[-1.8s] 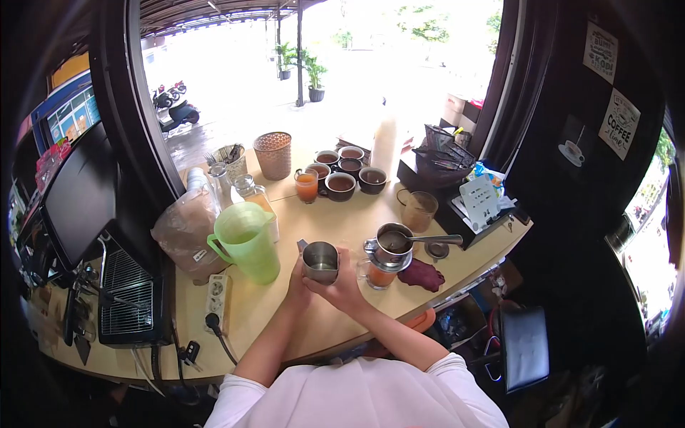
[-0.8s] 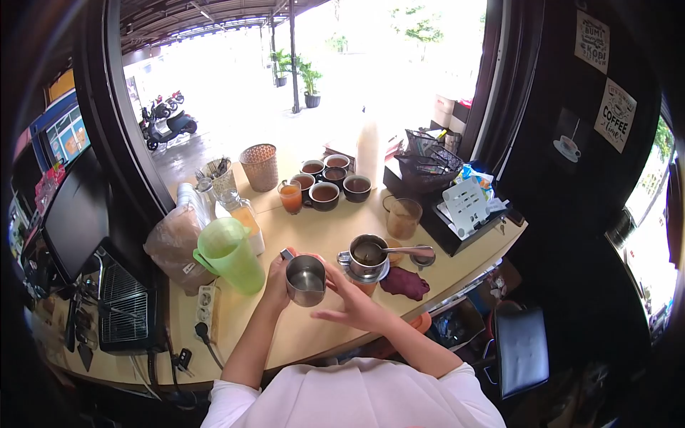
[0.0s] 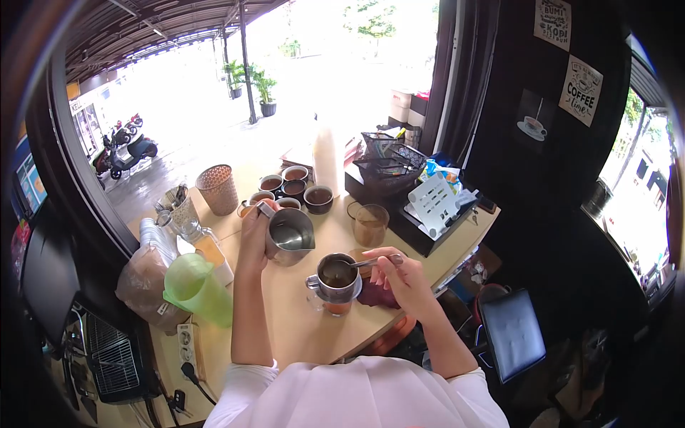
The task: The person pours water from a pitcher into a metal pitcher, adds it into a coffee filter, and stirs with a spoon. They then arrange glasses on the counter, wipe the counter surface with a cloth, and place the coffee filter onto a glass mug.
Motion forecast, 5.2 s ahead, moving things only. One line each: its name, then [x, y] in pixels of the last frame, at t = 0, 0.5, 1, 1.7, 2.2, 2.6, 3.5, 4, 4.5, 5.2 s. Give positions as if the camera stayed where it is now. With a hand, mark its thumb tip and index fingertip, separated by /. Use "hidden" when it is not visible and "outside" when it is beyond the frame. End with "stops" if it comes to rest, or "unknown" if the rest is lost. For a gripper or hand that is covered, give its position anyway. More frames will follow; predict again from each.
small steel pitcher: [289, 235] [308, 233] [310, 242] [311, 246] [309, 244] stops
metal spoon: [369, 262] [367, 255] [361, 255] [363, 256] [360, 255] [358, 260] [355, 260] [357, 261] [371, 258] [368, 254]
left hand: [269, 205]/[276, 209] [292, 207]/[298, 207] [294, 209]/[301, 216] [295, 215]/[303, 219] [291, 215]/[299, 217] [291, 217]/[299, 217] [292, 212]/[298, 216] [291, 211]/[298, 216] [292, 214]/[300, 214] [286, 215]/[296, 212]
right hand: [377, 262]/[368, 253] [378, 252]/[374, 249] [377, 253]/[371, 250] [379, 254]/[373, 253] [376, 252]/[372, 252] [375, 256]/[370, 255] [371, 261]/[366, 257] [374, 254]/[368, 255] [404, 232]/[397, 241] [392, 248]/[387, 249]

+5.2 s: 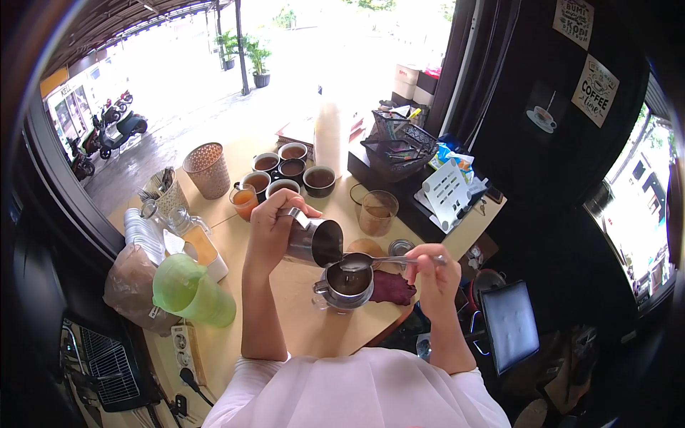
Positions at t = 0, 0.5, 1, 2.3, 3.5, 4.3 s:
small steel pitcher: [317, 241] [317, 243] [315, 243] [310, 245] [333, 263] [330, 263]
metal spoon: [387, 260] [375, 270] [375, 270] [375, 265] [388, 263] [382, 263]
left hand: [289, 211]/[302, 208] [291, 213]/[304, 211] [289, 213]/[303, 210] [289, 193]/[297, 206] [301, 206]/[313, 206] [298, 205]/[309, 206]
right hand: [416, 256]/[410, 256] [391, 274]/[387, 268] [390, 270]/[385, 268] [394, 261]/[388, 260] [423, 237]/[412, 248] [406, 255]/[397, 257]

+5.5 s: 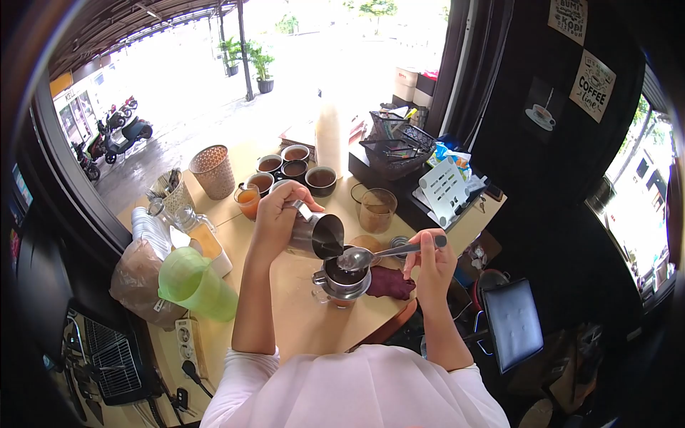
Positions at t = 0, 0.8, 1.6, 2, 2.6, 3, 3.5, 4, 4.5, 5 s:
small steel pitcher: [318, 235] [310, 246] [308, 249] [298, 240] stops
metal spoon: [389, 253] [373, 261] [369, 261] [372, 260] [368, 263] [370, 261] [362, 261] [367, 262] stops
left hand: [298, 197]/[307, 199] [296, 221]/[303, 225] [304, 234]/[308, 227] [283, 231]/[289, 213] [343, 294]/[350, 230] [344, 297]/[353, 229] [346, 296]/[354, 229] stops
right hand: [425, 233]/[414, 241] [387, 264]/[383, 259] [385, 263]/[381, 261] [385, 263]/[383, 259] [384, 265]/[379, 262] [386, 263]/[380, 260] [379, 266]/[375, 263] [384, 266]/[379, 262] [386, 265]/[382, 261] [388, 262]/[383, 260]

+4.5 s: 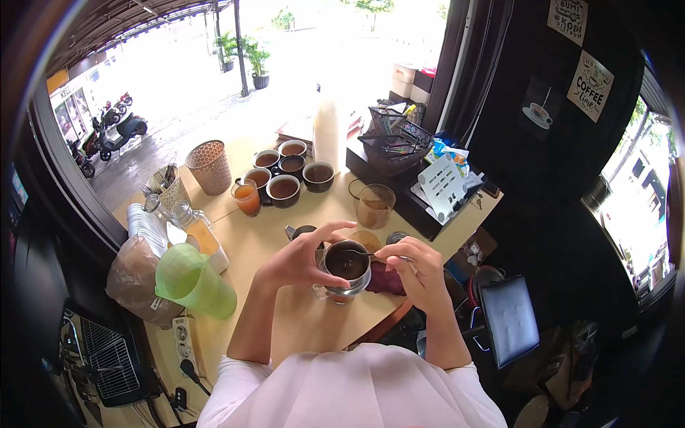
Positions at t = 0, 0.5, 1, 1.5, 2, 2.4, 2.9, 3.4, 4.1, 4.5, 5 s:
metal spoon: [371, 255] [373, 255] [372, 254] [374, 250] [374, 248] [374, 249] [374, 249] [374, 250] [377, 256] [380, 263] [400, 266]

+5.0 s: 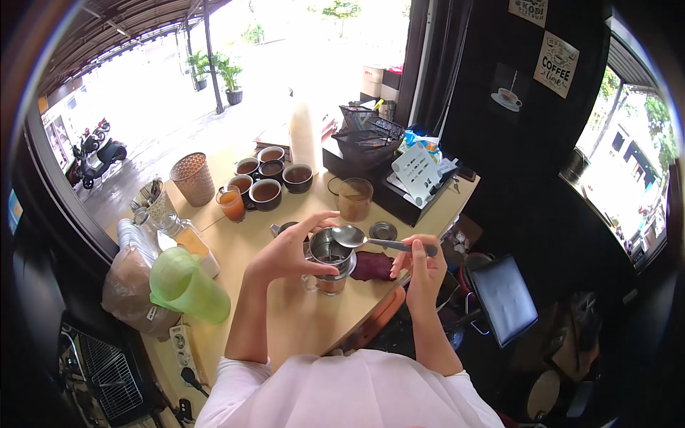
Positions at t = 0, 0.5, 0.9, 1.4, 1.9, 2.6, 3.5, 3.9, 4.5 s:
metal spoon: [381, 243] [381, 244] [383, 245] [399, 226] [391, 222] [447, 196] [437, 198] [438, 200] [431, 206]
metal coffee filter: [331, 253] [331, 253] [331, 252] [329, 253] [332, 244] [384, 209] [386, 225] stops
left hand: [337, 274]/[337, 213] [336, 273]/[337, 214] [337, 271]/[339, 213] [338, 270]/[334, 212] [347, 257]/[333, 200] [406, 210]/[378, 179] [403, 229]/[382, 206] [404, 232]/[385, 205] [402, 235]/[383, 203]
right hand: [418, 240]/[407, 241] [419, 248]/[407, 252] [424, 246]/[412, 251] [432, 220]/[424, 226] [423, 210]/[416, 217] [476, 196]/[468, 201] [462, 196]/[457, 200] [461, 197]/[455, 201] [454, 200]/[448, 206]

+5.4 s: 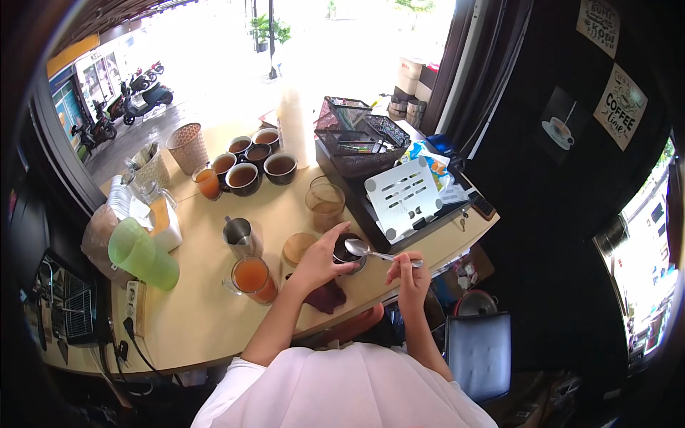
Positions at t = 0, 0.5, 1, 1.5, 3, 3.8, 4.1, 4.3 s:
glass mug of orange drink: [253, 278] [253, 278] [253, 278] hidden [199, 268] [189, 218] [191, 215] [195, 215]
left hand: [356, 267]/[346, 222] [358, 266]/[347, 223] [359, 253]/[354, 223] [256, 276]/[259, 276] [185, 245]/[195, 231] [187, 229]/[169, 205] [194, 233]/[173, 214] [194, 234]/[175, 215]
right hand: [405, 256]/[397, 260] [386, 254]/[387, 247] [372, 272]/[373, 273] [275, 305]/[279, 258] [189, 284]/[196, 241] [198, 229]/[198, 197] [207, 216]/[198, 191] [209, 206]/[203, 186]

